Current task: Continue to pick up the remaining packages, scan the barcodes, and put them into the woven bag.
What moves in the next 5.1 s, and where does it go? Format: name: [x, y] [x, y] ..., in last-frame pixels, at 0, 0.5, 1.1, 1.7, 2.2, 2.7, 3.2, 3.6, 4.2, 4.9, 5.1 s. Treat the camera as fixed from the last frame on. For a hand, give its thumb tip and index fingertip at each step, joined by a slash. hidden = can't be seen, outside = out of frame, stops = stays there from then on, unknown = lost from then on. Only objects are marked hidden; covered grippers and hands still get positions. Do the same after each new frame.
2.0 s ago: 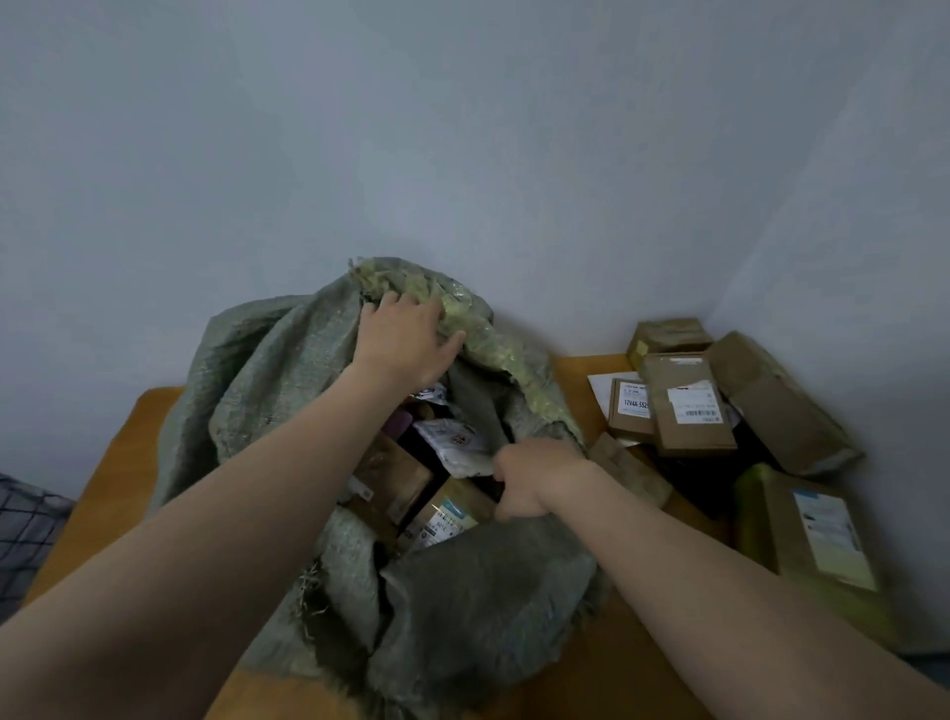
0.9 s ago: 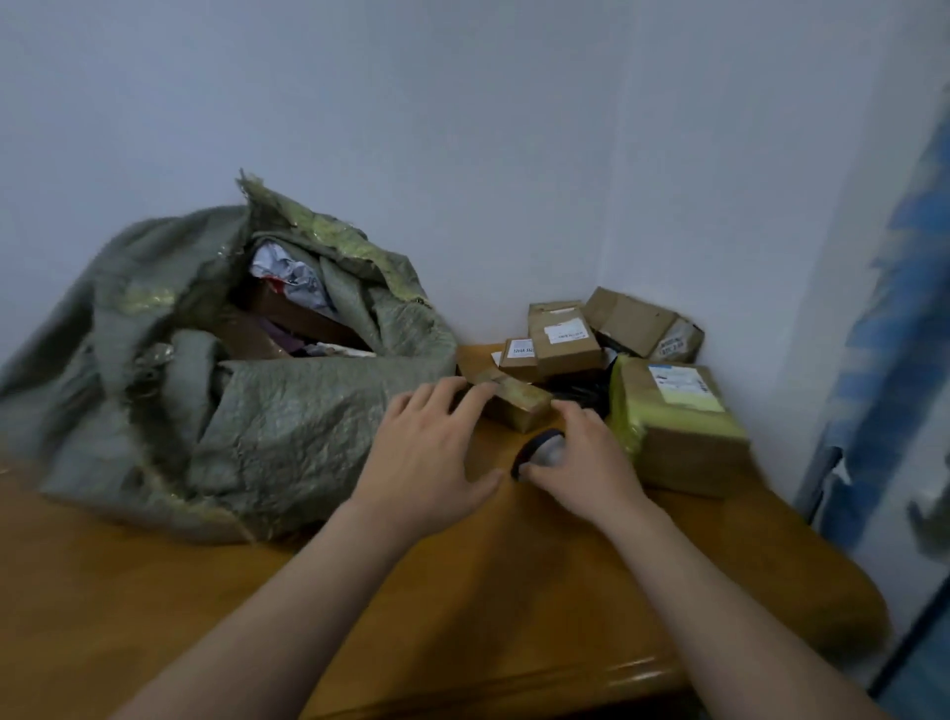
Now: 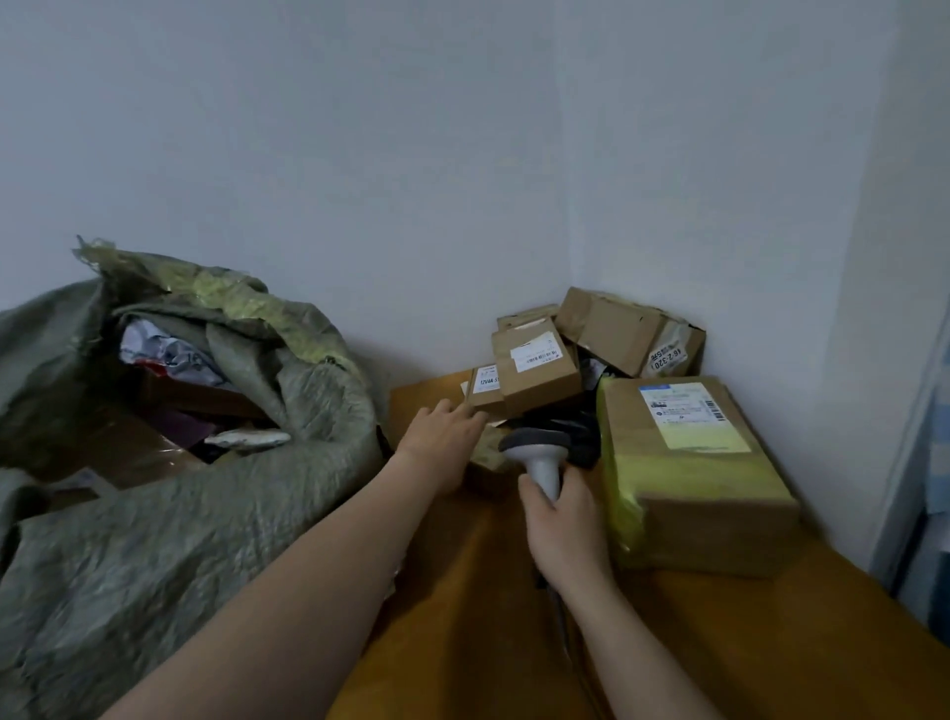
gray handheld barcode scanner: [543, 466] [558, 467] [550, 538] [517, 471] [509, 487] [494, 498] [519, 495] [517, 497] [519, 498] [302, 405] [277, 401]
small taped cardboard box: [490, 454] [461, 467] [462, 504] [436, 500] [413, 475] [410, 452] [435, 463] [433, 462] [432, 459] [197, 405] [139, 431]
left hand: [458, 466]/[485, 410] [493, 494]/[516, 426] [460, 587]/[407, 505] [437, 547]/[396, 498] [409, 496]/[345, 459] [423, 508]/[372, 448] [420, 513]/[389, 462] [416, 509]/[388, 461] [418, 510]/[389, 460] [147, 407]/[159, 382] [148, 416]/[114, 411]
right hand: [525, 473]/[534, 485] [532, 477]/[546, 483] [542, 533]/[524, 561] [505, 466]/[506, 446] [504, 482]/[504, 456] [496, 490]/[477, 471] [525, 483]/[484, 493] [522, 485]/[483, 494] [525, 487]/[489, 483] [282, 399]/[260, 392] [250, 392]/[257, 378]

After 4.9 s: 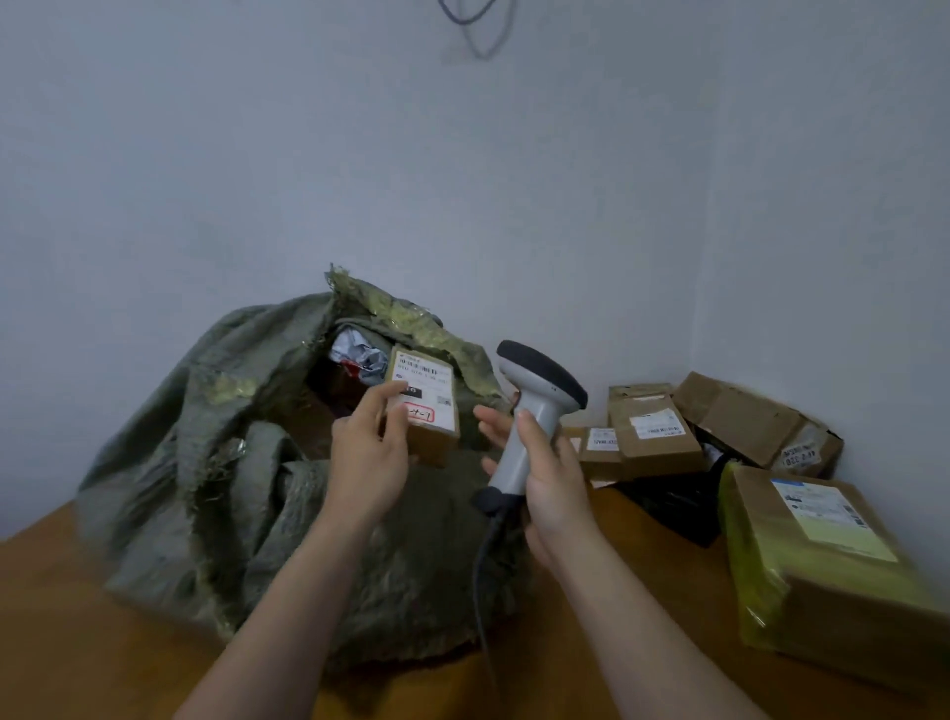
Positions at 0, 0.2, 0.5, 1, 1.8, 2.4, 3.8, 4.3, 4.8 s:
gray handheld barcode scanner: [528, 420] [495, 414] [492, 420] [543, 436] [698, 495] [701, 492] [660, 502] [649, 508] [667, 510]
small taped cardboard box: [422, 404] [369, 414] [381, 399] [401, 421] stops
flat cardboard box with torn shipping label: [655, 434] [655, 434] [655, 434] [655, 434] [659, 427] [633, 399] [585, 491] [577, 488] [576, 485]
left hand: [399, 397]/[408, 381] [389, 404]/[358, 395] [408, 401]/[361, 377] [399, 421]/[379, 412] [647, 443]/[628, 457] [600, 415]/[582, 404] [597, 528]/[555, 462] [604, 547]/[535, 459] [611, 550]/[533, 462]
right hand: [515, 412]/[499, 404] [482, 403]/[479, 393] [480, 409]/[472, 404] [530, 429]/[523, 424] [665, 490]/[676, 490] [666, 493]/[681, 491] [636, 513]/[640, 498] [633, 516]/[618, 511] [651, 517]/[634, 515]

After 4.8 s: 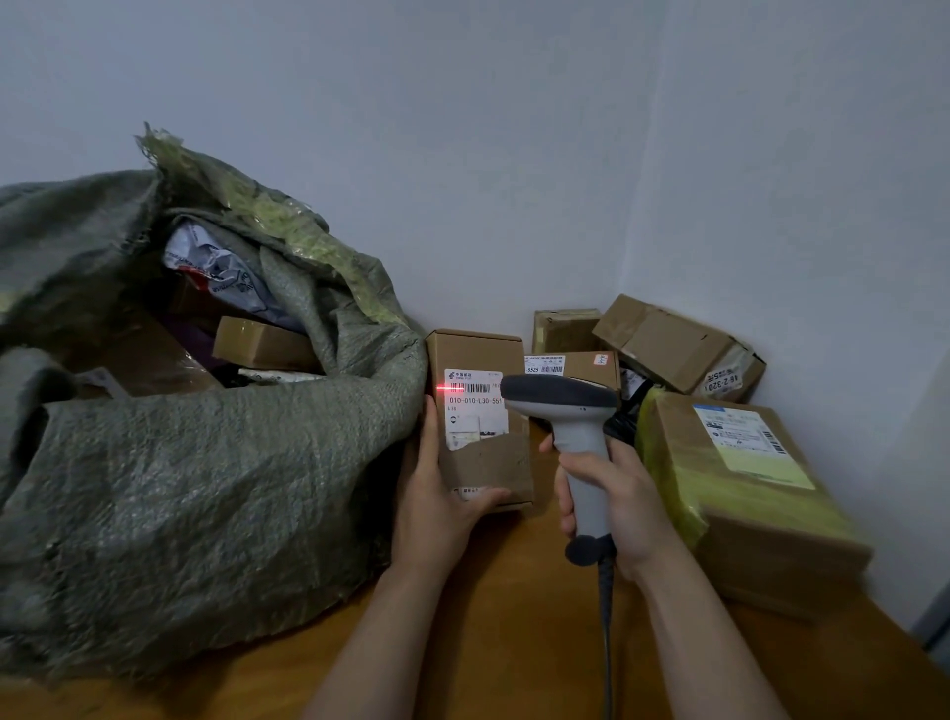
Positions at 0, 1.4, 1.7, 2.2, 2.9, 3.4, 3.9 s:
gray handheld barcode scanner: [577, 445] [599, 432] [602, 430] [612, 435] [629, 430] [586, 431] [381, 375]
flat cardboard box with torn shipping label: [479, 419] [497, 392] [528, 417] [509, 409] [451, 378] [420, 360] [182, 344]
left hand: [516, 491]/[427, 393] [495, 452]/[436, 396] [517, 456]/[508, 412] [528, 504]/[506, 448] [459, 376]/[431, 364] [393, 355]/[393, 366] [170, 291]/[124, 291]
right hand: [559, 455]/[540, 453] [568, 427]/[578, 403] [570, 429]/[587, 396] [559, 446]/[586, 405] [572, 455]/[593, 395] [530, 466]/[540, 402] [338, 429]/[343, 354]

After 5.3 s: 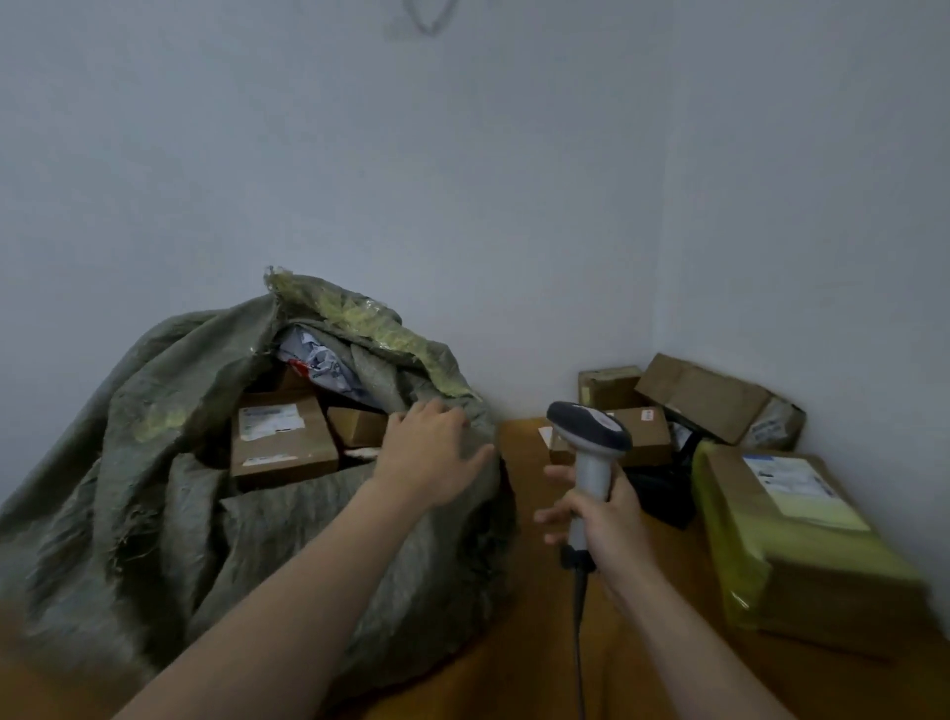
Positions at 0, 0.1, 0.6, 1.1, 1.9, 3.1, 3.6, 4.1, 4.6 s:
gray handheld barcode scanner: [592, 471] [628, 485] [668, 500] [670, 497] [620, 501] [595, 527] [583, 528] [530, 474] [430, 426]
cardboard box labeled 12V4A-5525: [623, 435] [623, 435] [623, 429] [644, 439] [575, 471] [506, 477] [521, 474] [384, 432] [328, 422]
left hand: [496, 440]/[467, 420] [537, 445]/[507, 423] [590, 444]/[553, 446] [599, 457]/[589, 467] [523, 511]/[508, 489] [478, 521]/[465, 468] [515, 532]/[485, 486] [363, 454]/[300, 429] [289, 406]/[266, 409]
right hand: [556, 499]/[561, 460] [591, 508]/[594, 480] [634, 514]/[640, 496] [637, 517]/[645, 493] [580, 533]/[587, 508] [585, 530]/[557, 525] [557, 553]/[552, 545] [493, 511]/[498, 480] [394, 464]/[410, 431]

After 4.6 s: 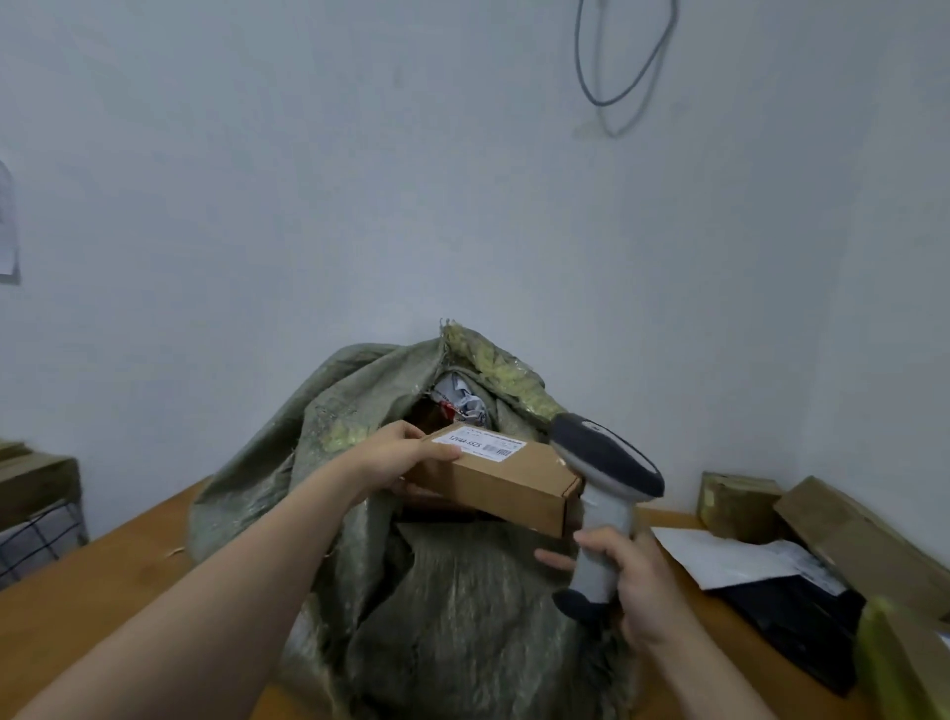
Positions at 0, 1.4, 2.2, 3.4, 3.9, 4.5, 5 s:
green woven bag: [408, 527] [408, 527] [404, 512] [384, 521] [488, 556] stops
gray handheld barcode scanner: [604, 508] [544, 477] [796, 658] [603, 597] outside outside outside
cardboard box labeled 12V4A-5525: [493, 475] [431, 450] [411, 476] stops
large cardboard box with yellow tape: [908, 665] [908, 665] [908, 665] [908, 665] [908, 665] outside [836, 671]
left hand: [462, 451]/[434, 447] [454, 480]/[465, 463] [604, 658]/[615, 589] [513, 620]/[521, 565] outside/[821, 662] outside [785, 706]/[765, 684]
right hand: [570, 538]/[576, 506] [524, 496]/[503, 461] [761, 678]/[766, 670] [573, 608]/[578, 588] outside outside outside

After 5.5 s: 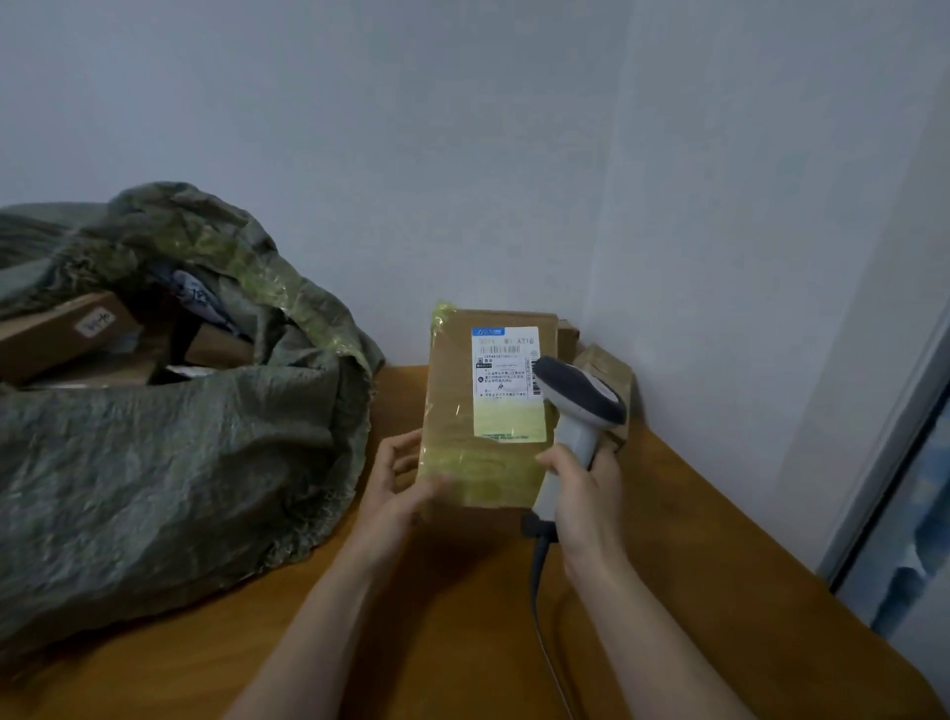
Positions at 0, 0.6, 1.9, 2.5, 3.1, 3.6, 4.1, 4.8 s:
gray handheld barcode scanner: [573, 434] [496, 427] [502, 438] [523, 436] [530, 437] [518, 449] [486, 526] [471, 553]
large cardboard box with yellow tape: [487, 408] [419, 411] [422, 412] [422, 430] [406, 431] [397, 426] [410, 462] [420, 472]
left hand: [458, 482]/[431, 434] [408, 465]/[354, 427] [414, 470]/[358, 426] [443, 466]/[353, 396] [453, 370]/[402, 331] [409, 435]/[336, 382] [384, 525]/[305, 463] [362, 530]/[304, 464]
right hand: [539, 454]/[551, 436] [468, 452]/[470, 433] [480, 473]/[473, 449] [497, 465]/[484, 432] [497, 461]/[505, 431] [481, 483]/[484, 445] [458, 550]/[479, 581] [432, 579]/[441, 610]

